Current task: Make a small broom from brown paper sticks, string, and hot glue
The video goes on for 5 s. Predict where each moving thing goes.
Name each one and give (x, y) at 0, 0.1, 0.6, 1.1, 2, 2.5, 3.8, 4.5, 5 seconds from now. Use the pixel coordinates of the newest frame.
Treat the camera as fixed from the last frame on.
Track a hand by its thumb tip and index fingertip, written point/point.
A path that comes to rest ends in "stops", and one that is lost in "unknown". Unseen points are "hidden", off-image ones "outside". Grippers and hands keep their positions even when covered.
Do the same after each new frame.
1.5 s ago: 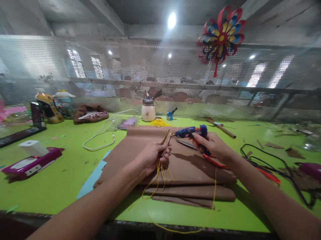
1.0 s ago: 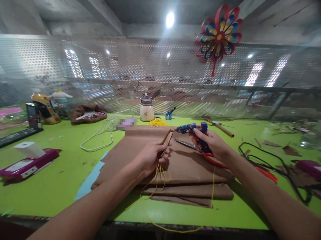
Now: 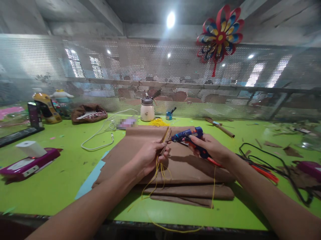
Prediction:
blue hot glue gun: (191, 135) (192, 135) (192, 136) (192, 136) (197, 130) (204, 126) (180, 133) stops
brown paper stick bundle with yellow string: (164, 142) (164, 142) (164, 142) (164, 142) (165, 142) (165, 140) (167, 146) (172, 147) (172, 149)
left hand: (167, 146)/(171, 143) (167, 146)/(172, 143) (166, 147)/(171, 144) (166, 147)/(170, 145) (166, 147)/(171, 143) (165, 147)/(171, 142) (169, 153)/(172, 149) (177, 155)/(176, 154) (176, 146)/(176, 153)
right hand: (191, 138)/(190, 145) (191, 137)/(191, 144) (191, 137)/(190, 145) (191, 138)/(190, 145) (195, 133)/(193, 138) (201, 128)/(198, 134) (180, 128)/(179, 126) (175, 136)/(175, 131) (174, 137)/(174, 132)

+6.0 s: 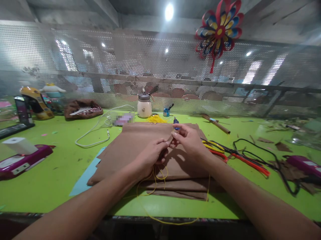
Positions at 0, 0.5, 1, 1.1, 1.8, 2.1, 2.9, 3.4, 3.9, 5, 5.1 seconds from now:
blue hot glue gun: (176, 123) (176, 123) (176, 123) (176, 123) (176, 123) (176, 123) (176, 123) (180, 131) (192, 121) (186, 130) (185, 131)
brown paper stick bundle with yellow string: (169, 143) (167, 142) (163, 144) (164, 144) (166, 149) (169, 149) (163, 145) (166, 148) (158, 140) (159, 143) (159, 143)
left hand: (172, 143)/(171, 147) (166, 141)/(170, 146) (165, 140)/(169, 144) (165, 140)/(169, 144) (169, 142)/(174, 149) (170, 143)/(176, 150) (162, 136)/(166, 139) (166, 140)/(171, 144) (158, 134)/(161, 137) (161, 135)/(161, 139) (161, 135)/(161, 139)
right hand: (171, 133)/(171, 127) (180, 125)/(181, 132) (181, 125)/(184, 129) (180, 127)/(183, 130) (176, 142)/(169, 142) (179, 138)/(171, 138) (189, 129)/(183, 126) (185, 135)/(181, 127) (192, 128)/(188, 131) (189, 136)/(192, 143) (189, 136)/(192, 143)

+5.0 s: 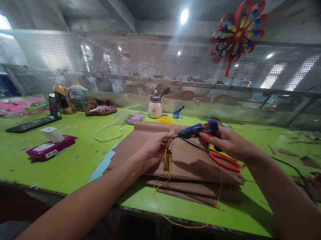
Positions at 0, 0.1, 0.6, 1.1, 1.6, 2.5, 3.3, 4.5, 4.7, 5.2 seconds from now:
blue hot glue gun: (202, 131) (202, 131) (202, 132) (202, 133) (203, 131) (202, 132) (202, 134) (201, 137) (202, 136) (201, 135)
right hand: (202, 137)/(204, 145) (201, 137)/(204, 146) (202, 139)/(206, 147) (202, 140)/(206, 147) (202, 137)/(203, 144) (202, 137)/(203, 146) (202, 140)/(205, 148) (202, 144)/(199, 148) (203, 142)/(202, 149) (202, 141)/(203, 148)

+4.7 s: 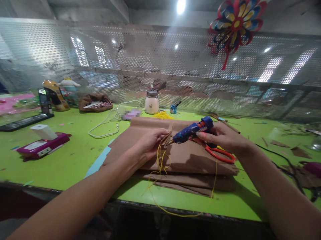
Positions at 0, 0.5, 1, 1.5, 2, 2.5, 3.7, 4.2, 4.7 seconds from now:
blue hot glue gun: (197, 129) (195, 128) (203, 126) (198, 121) (190, 124) stops
left hand: (169, 134)/(172, 135) (170, 133)/(172, 135) (170, 132)/(170, 134) (174, 134)/(171, 135) (172, 131)/(172, 134) (172, 130)/(170, 134) (164, 126)/(164, 130) (163, 126)/(162, 130) (165, 125)/(167, 129)
right hand: (197, 136)/(197, 142) (196, 134)/(198, 142) (205, 131)/(201, 137) (196, 127)/(195, 119) (176, 133)/(176, 131) (169, 144)/(172, 127) (167, 151)/(164, 133) (166, 151)/(164, 133) (168, 147)/(167, 131)

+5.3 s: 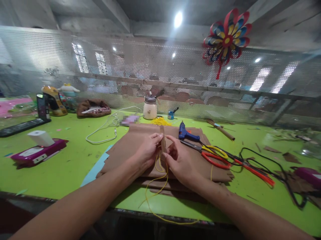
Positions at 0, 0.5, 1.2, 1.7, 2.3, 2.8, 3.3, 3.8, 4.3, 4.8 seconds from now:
brown paper stick bundle with yellow string: (163, 142) (163, 141) (164, 142) (160, 138) (165, 141) (169, 152) (170, 150) (175, 142) (170, 151) (175, 142)
left hand: (165, 137)/(164, 139) (168, 135)/(175, 141) (166, 135)/(173, 138) (161, 132)/(166, 137) (168, 134)/(172, 141) (175, 142)/(179, 153) (179, 142)/(182, 151) (178, 146)/(181, 151) (178, 142)/(182, 151) (178, 148)/(180, 149)
right hand: (165, 156)/(165, 137) (187, 128)/(187, 138) (198, 127)/(194, 121) (211, 122)/(213, 120) (187, 130)/(183, 131) (180, 146)/(177, 140) (180, 144)/(179, 142) (185, 132)/(181, 138) (183, 141)/(181, 142) (188, 137)/(186, 139)

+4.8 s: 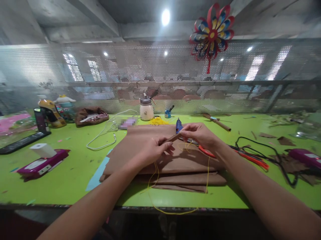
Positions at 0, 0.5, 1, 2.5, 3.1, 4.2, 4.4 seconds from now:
brown paper stick bundle with yellow string: (171, 139) (170, 141) (174, 139) (184, 129) (166, 152) (139, 126) (143, 126)
left hand: (173, 145)/(176, 145) (173, 145)/(173, 149) (172, 142)/(173, 146) (164, 138)/(170, 137) (172, 141)/(175, 143) (138, 118)/(141, 119) (143, 119)/(145, 119)
right hand: (181, 133)/(181, 135) (179, 139)/(179, 137) (183, 135)/(183, 136) (196, 122)/(194, 121) (173, 134)/(169, 130) (165, 144)/(172, 153) (160, 144)/(159, 144)

